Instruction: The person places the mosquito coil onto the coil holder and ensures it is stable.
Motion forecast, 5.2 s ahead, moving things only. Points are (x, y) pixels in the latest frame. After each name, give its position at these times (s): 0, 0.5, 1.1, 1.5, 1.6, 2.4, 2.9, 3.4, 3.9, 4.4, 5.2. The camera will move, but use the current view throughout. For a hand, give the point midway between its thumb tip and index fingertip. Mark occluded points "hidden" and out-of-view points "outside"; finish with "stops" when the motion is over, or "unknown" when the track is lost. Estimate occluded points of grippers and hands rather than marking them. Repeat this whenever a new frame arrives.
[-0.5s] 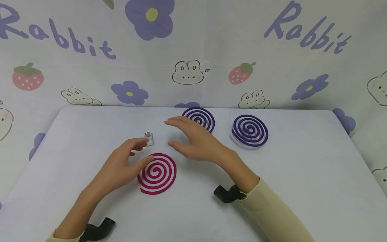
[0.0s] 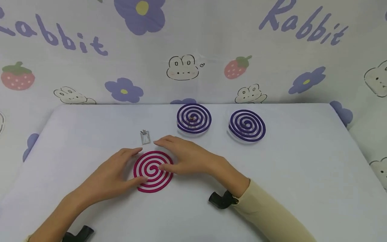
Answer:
pink spiral mosquito coil: (153, 171) (153, 171) (153, 172) (154, 171) (154, 171) (152, 162) (147, 150) (144, 137) (140, 128) (141, 126) (142, 130)
left hand: (153, 161) (156, 169) (155, 169) (156, 169) (156, 169) (153, 163) (148, 152) (146, 141) (141, 123) stops
right hand: (165, 153) (165, 163) (165, 165) (164, 165) (165, 164) (164, 158) (161, 145) (158, 126) (153, 117) (153, 115) (153, 119)

